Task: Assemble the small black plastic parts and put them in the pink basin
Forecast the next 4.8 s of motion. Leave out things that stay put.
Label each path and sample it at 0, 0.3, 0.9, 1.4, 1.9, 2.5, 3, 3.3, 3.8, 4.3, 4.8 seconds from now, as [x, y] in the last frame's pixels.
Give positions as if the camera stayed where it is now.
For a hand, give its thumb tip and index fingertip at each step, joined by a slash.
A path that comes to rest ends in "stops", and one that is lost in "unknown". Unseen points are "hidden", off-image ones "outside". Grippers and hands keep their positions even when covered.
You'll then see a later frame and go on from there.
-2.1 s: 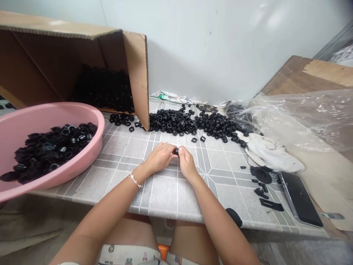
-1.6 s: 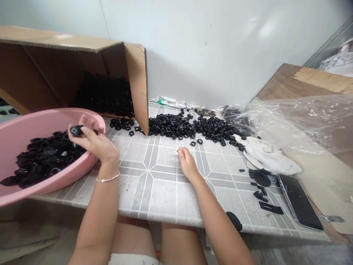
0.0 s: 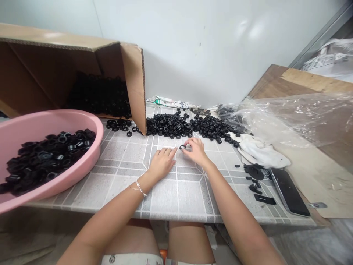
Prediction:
black plastic ring: [183, 147] [179, 154] [180, 157] [174, 150] [174, 151] [176, 152] [179, 154] [176, 149] [175, 148] [173, 146] [175, 149]
small black plastic insert: hidden hidden [207, 135] [185, 146] [176, 151] [177, 152] [179, 154] [176, 149] [175, 148] [173, 146] [175, 149]
left hand: [175, 161]/[177, 150] [179, 159]/[178, 158] [180, 162]/[183, 155] [176, 154]/[175, 149] [175, 153]/[172, 149] [176, 152]/[174, 152] [177, 155]/[176, 152] [173, 151]/[174, 149] stops
right hand: [182, 149]/[184, 147] [178, 156]/[179, 153] [207, 135]/[205, 135] [180, 145]/[180, 145] [177, 152]/[176, 148] [178, 152]/[176, 148] [182, 147]/[183, 158] [182, 147]/[180, 150] [181, 149]/[178, 146] [182, 148]/[177, 147] [177, 151]/[175, 146]

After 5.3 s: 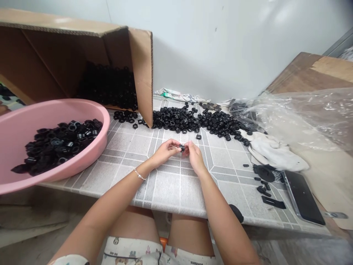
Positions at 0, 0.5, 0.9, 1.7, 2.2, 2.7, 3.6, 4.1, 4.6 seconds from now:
black plastic ring: [182, 148] [180, 147] [178, 148] [180, 147] [181, 144] [180, 146] [180, 147] [177, 141] hidden
small black plastic insert: [183, 148] [180, 147] [178, 148] [180, 147] [181, 144] [180, 146] [181, 147] [178, 141] hidden
left hand: [182, 149]/[180, 146] [181, 150]/[180, 144] [179, 143]/[177, 148] [182, 150]/[182, 148] [180, 143]/[180, 148] [182, 149]/[179, 147] [182, 150]/[179, 148] [177, 143]/[175, 138] [118, 115]/[120, 114]
right hand: [188, 141]/[183, 149] [183, 144]/[183, 152] [180, 147]/[180, 149] [182, 146]/[182, 148] [183, 146]/[182, 147] [183, 146]/[181, 149] [183, 145]/[183, 153] [187, 141]/[182, 148] [188, 142]/[185, 146]

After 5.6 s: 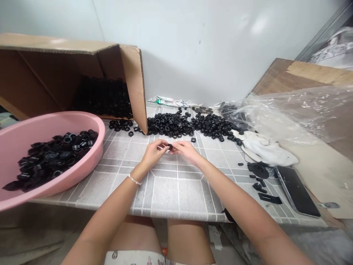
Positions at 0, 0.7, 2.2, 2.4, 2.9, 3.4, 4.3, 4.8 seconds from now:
black plastic ring: [170, 147] [169, 145] [173, 149] [175, 149] stops
small black plastic insert: hidden [215, 137] [175, 149] [176, 149] [176, 148] [179, 150] [175, 148] [177, 150]
left hand: [170, 146]/[169, 144] [168, 149]/[172, 143] [176, 151]/[174, 149] [176, 151]/[174, 149] [175, 148]/[173, 148] [177, 149]/[175, 151] [175, 149]/[172, 147] [177, 151]/[176, 149]
right hand: [171, 143]/[170, 147] [212, 136]/[213, 137] [176, 150]/[174, 148] [177, 150]/[174, 148] [175, 152]/[172, 144] [177, 152]/[174, 147] [177, 148]/[176, 149] [178, 152]/[177, 148]

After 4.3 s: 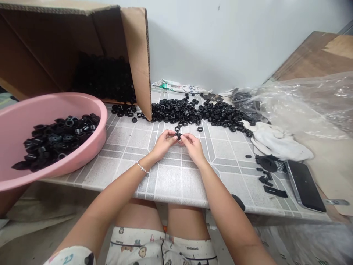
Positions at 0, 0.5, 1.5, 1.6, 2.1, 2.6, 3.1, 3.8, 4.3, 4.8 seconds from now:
right hand: [181, 136]/[180, 137] [182, 140]/[181, 136] [183, 137]/[182, 133] [179, 141]/[181, 132] [180, 141]/[178, 136] [180, 140]/[181, 140] [177, 142]/[179, 135] [186, 134]/[183, 135] [188, 132]/[182, 134] [190, 132]/[183, 134]

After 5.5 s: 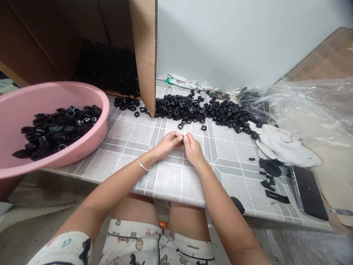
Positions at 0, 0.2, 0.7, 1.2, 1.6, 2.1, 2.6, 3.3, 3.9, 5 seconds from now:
black plastic ring: [183, 138] [183, 137] [183, 137] [183, 137] [150, 106] [87, 103] hidden hidden hidden hidden
small black plastic insert: [183, 135] [183, 136] [183, 137] [183, 137] [151, 106] [88, 103] hidden hidden hidden hidden
black plastic ring: [180, 127] [180, 127] [180, 127] [180, 127] [180, 127] [180, 127] [180, 127] [176, 130] [178, 131] [183, 134]
small black plastic insert: hidden hidden hidden hidden hidden hidden hidden [243, 120] [189, 131] [186, 134]
left hand: [185, 137]/[183, 140] [186, 138]/[184, 136] [183, 134]/[182, 137] [185, 138]/[181, 139] [150, 111]/[145, 106] [80, 106]/[88, 90] [148, 114]/[151, 99] [177, 135]/[181, 128] [177, 136]/[183, 124] [185, 138]/[187, 133]
right hand: [184, 137]/[185, 144] [186, 134]/[186, 143] [184, 137]/[184, 139] [185, 136]/[185, 144] [195, 132]/[189, 137] [180, 138]/[180, 141] [180, 138]/[180, 141] [237, 122]/[240, 120] [192, 132]/[193, 129] [188, 137]/[188, 134]

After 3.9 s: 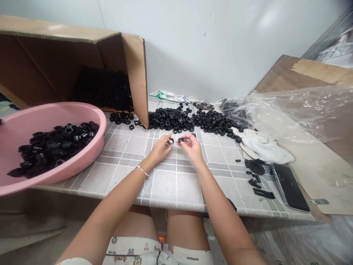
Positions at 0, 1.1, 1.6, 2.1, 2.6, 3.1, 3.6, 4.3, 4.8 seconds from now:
black plastic ring: [170, 141] [175, 144] [177, 146] [180, 146] [177, 142] [176, 142] [177, 151] [180, 147] [91, 112]
small black plastic insert: [180, 140] [178, 143] [178, 146] [181, 146] [177, 142] [177, 142] [178, 144] [180, 147] [92, 112]
left hand: [171, 146]/[174, 135] [177, 147]/[179, 142] [179, 148]/[178, 145] [180, 146]/[181, 144] [176, 143]/[176, 142] [177, 143]/[176, 143] [179, 147]/[179, 153] [181, 150]/[182, 147] [99, 113]/[102, 105]
right hand: [182, 141]/[183, 138] [180, 146]/[179, 143] [179, 148]/[179, 146] [193, 139]/[184, 146] [199, 137]/[183, 143] [188, 140]/[181, 144] [178, 147]/[180, 152] [182, 143]/[180, 150] [190, 139]/[181, 146]

